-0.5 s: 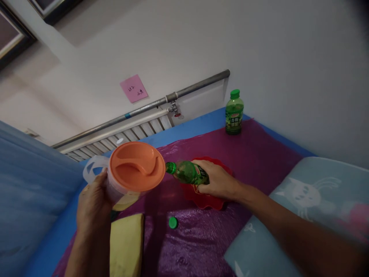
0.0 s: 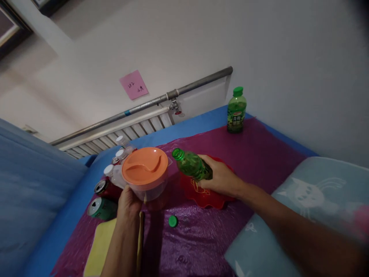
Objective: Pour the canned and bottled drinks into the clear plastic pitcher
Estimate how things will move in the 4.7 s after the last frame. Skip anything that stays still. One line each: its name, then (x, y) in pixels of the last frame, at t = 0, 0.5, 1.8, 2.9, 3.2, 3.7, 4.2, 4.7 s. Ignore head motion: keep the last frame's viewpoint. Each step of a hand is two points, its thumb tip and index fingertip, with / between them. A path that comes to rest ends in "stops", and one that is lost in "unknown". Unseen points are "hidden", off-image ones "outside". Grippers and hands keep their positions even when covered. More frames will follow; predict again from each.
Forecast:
green tea bottle: (193, 165) (193, 166) (191, 170) (203, 153) (241, 126) (250, 119) stops
green bottle cap: (173, 221) (173, 221) (168, 171) (195, 130) (245, 101) (253, 98) stops
right hand: (201, 181)/(191, 159) (200, 180)/(191, 159) (201, 184)/(188, 164) (204, 170)/(202, 146) (232, 136)/(242, 123) (239, 128)/(253, 118) (240, 125)/(250, 115) (215, 144)/(218, 138)

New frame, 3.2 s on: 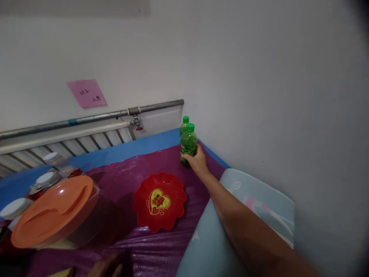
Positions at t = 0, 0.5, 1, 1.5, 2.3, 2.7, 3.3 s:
green tea bottle: (189, 145) (195, 140) stops
clear bottle with fruit label: (16, 222) (16, 222) (16, 222) (16, 222) outside outside (128, 235)
white bottle cap: (16, 208) (16, 208) (16, 208) (16, 208) outside outside (59, 266)
right hand: (182, 154)/(189, 143) (188, 147)/(197, 139) (187, 145)/(194, 138) (169, 161)/(171, 156) (166, 167)/(165, 161) (134, 225)/(127, 194) (145, 251)/(116, 219)

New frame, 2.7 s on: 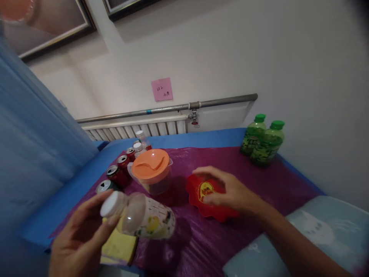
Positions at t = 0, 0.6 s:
clear bottle with fruit label: (144, 216) (194, 203)
white bottle cap: (112, 205) (158, 196)
left hand: (114, 211)/(103, 191) (163, 205)/(152, 186)
right hand: (201, 197)/(194, 173) (206, 223)/(186, 187)

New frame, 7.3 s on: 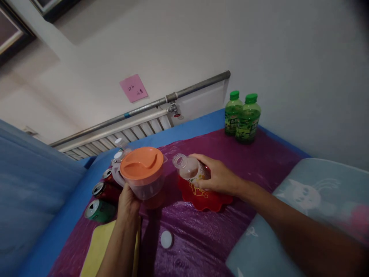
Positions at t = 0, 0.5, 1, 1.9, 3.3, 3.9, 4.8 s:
clear pitcher with orange lid: (143, 175) (139, 177) (133, 178) stops
clear bottle with fruit label: (191, 168) (191, 169) (191, 166) (191, 171) (263, 134) (254, 131) (257, 135)
white bottle cap: (167, 239) (167, 239) (167, 239) (174, 164) (270, 110) (262, 114) (263, 112)
right hand: (197, 181)/(187, 156) (197, 180)/(187, 157) (196, 180)/(188, 156) (199, 182)/(186, 157) (257, 135)/(274, 120) (234, 141)/(243, 121) (206, 162)/(202, 153)

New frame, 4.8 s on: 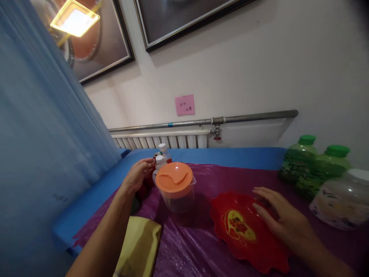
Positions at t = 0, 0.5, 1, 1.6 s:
clear bottle with pale label: (160, 166) (159, 164) (132, 187) (213, 223)
white bottle cap: (160, 158) (157, 157) (108, 172) (193, 206)
left hand: (155, 166)/(155, 160) (165, 157)/(163, 159) (131, 188)/(120, 173) (206, 227)/(193, 192)
right hand: (256, 204)/(251, 191) (257, 203)/(252, 192) (247, 209)/(243, 193) (225, 254)/(205, 206)

